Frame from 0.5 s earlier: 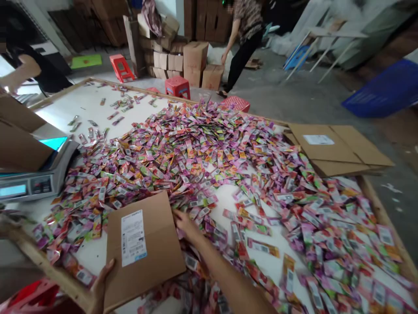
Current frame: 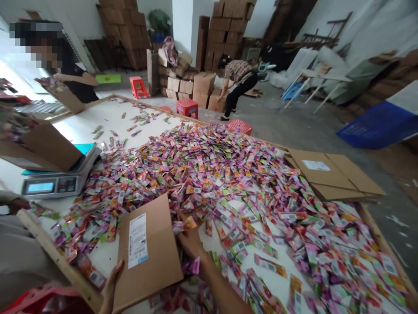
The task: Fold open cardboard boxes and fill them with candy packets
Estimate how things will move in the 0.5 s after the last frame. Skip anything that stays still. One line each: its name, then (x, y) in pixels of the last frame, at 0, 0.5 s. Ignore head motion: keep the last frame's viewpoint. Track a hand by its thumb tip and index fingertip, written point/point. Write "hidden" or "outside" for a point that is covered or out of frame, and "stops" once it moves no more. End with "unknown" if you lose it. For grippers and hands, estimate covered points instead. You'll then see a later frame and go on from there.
small brown cardboard box with white label: (148, 251) (124, 251)
left hand: (129, 261)/(135, 260) (110, 225)/(107, 209)
right hand: (170, 227)/(165, 207) (110, 249)/(122, 221)

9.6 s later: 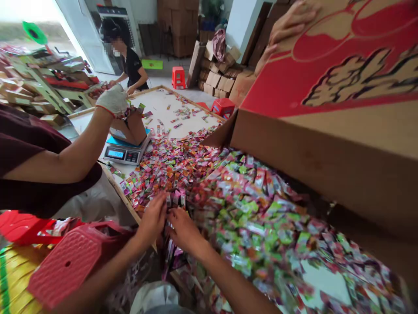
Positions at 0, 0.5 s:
left hand: (167, 207)/(172, 194) (190, 231)/(192, 211)
right hand: (168, 228)/(165, 218) (224, 251)/(228, 238)

